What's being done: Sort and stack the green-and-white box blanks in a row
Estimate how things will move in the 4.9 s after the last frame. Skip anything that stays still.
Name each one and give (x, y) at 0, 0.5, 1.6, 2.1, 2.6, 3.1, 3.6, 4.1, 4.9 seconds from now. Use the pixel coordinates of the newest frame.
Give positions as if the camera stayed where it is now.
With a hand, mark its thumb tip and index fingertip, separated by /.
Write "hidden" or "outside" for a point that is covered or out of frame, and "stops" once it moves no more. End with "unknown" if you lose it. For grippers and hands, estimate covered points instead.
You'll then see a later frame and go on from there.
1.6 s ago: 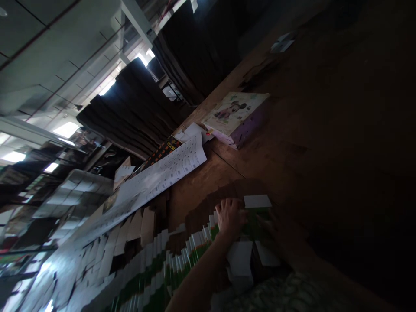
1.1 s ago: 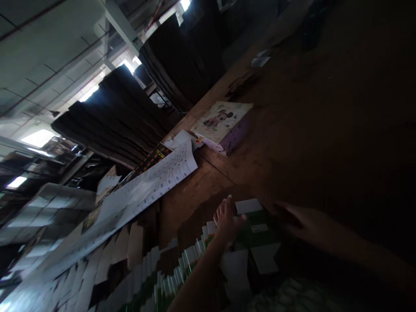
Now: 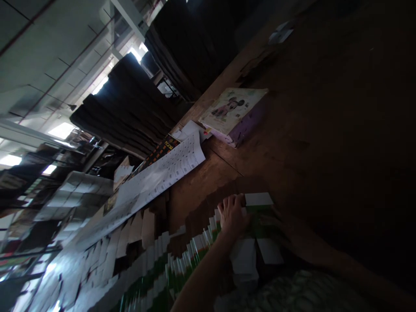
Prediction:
green-and-white box blank: hidden hidden (265, 225) (245, 220) (246, 233) hidden hidden hidden hidden
green-and-white box blank: hidden hidden hidden hidden hidden (265, 221) (277, 217) (249, 232) hidden
green-and-white box blank: hidden hidden hidden hidden hidden hidden hidden (307, 211) (269, 220)
left hand: (247, 211)/(243, 198) (243, 202)/(236, 188) (254, 213)/(248, 195) (237, 194)/(236, 187) (238, 203)/(239, 205) (253, 207)/(245, 194) (246, 199)/(240, 185) (243, 202)/(244, 203) (256, 206)/(247, 190)

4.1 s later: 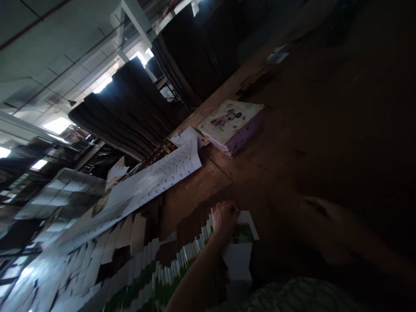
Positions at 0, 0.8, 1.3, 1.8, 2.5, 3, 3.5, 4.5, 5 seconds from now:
green-and-white box blank: (296, 224) (260, 230) (248, 227) (243, 238) hidden hidden hidden hidden hidden
green-and-white box blank: hidden hidden hidden (286, 217) (261, 228) (265, 226) (247, 232) hidden hidden
left hand: (236, 211)/(237, 212) (248, 215)/(241, 199) (234, 197)/(233, 191) (236, 207)/(237, 209) (244, 209)/(239, 202) (249, 212)/(242, 192) (239, 205)/(240, 205) (249, 212)/(243, 196) (245, 204)/(241, 188)
right hand: (298, 207)/(292, 203) (264, 234)/(256, 219) (257, 227)/(258, 236) (289, 209)/(278, 205) (261, 235)/(255, 218) (309, 220)/(295, 203) (318, 203)/(314, 193) (264, 234)/(257, 215) (291, 217)/(279, 207)

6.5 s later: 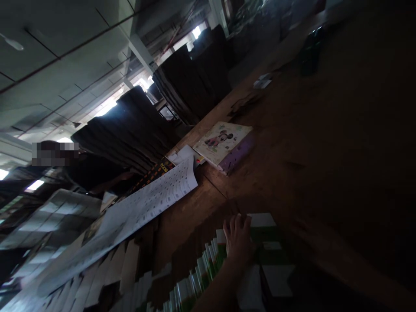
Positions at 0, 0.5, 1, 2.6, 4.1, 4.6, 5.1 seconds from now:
green-and-white box blank: (270, 251) (245, 253) (242, 263) hidden hidden hidden hidden
green-and-white box blank: hidden hidden (269, 250) (251, 260) hidden hidden hidden
green-and-white box blank: hidden hidden hidden (302, 226) (266, 242) (251, 248) (243, 257)
left hand: (256, 242)/(249, 219) (240, 221)/(236, 212) (236, 227)/(239, 227) (240, 225)/(242, 226) (257, 233)/(244, 210) (242, 218)/(237, 208) (237, 221)/(241, 221)

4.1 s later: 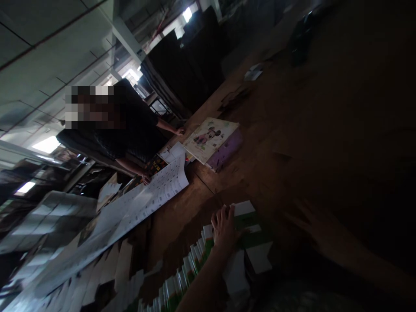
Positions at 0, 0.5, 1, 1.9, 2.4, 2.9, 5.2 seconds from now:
green-and-white box blank: (252, 236) (237, 244) (230, 251) hidden hidden hidden hidden
green-and-white box blank: hidden hidden hidden (255, 237) (238, 232) (244, 247) hidden
green-and-white box blank: hidden hidden hidden hidden hidden (299, 228) (241, 246)
left hand: (244, 228)/(233, 206) (229, 215)/(225, 206) (225, 218)/(229, 218) (240, 225)/(231, 205) (225, 207)/(224, 201) (233, 216)/(235, 217) (230, 216)/(233, 216)
right hand: (299, 233)/(282, 216) (257, 243)/(262, 249) unknown

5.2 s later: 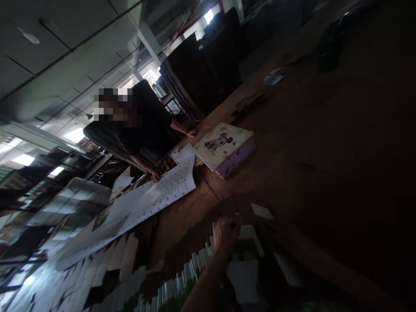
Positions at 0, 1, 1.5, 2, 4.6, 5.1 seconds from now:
green-and-white box blank: (274, 243) (268, 246) (251, 253) (250, 258) hidden hidden
green-and-white box blank: hidden hidden hidden hidden (269, 244) (280, 235)
left hand: (235, 225)/(237, 226) (254, 237)/(247, 215) (238, 220)/(237, 212) (240, 223)/(244, 224) (255, 230)/(248, 210) (246, 214)/(240, 201)

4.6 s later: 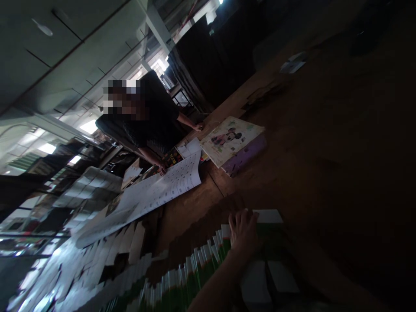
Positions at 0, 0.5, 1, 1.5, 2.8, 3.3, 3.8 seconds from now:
green-and-white box blank: (274, 247) (288, 240) (258, 255) (254, 259) hidden hidden hidden
green-and-white box blank: hidden hidden (332, 240) (279, 245) (279, 250) (267, 250) (255, 250)
left hand: (260, 232)/(253, 210) (251, 215)/(246, 200) (251, 224)/(254, 221) (249, 222)/(253, 224) (264, 234)/(258, 212) unknown

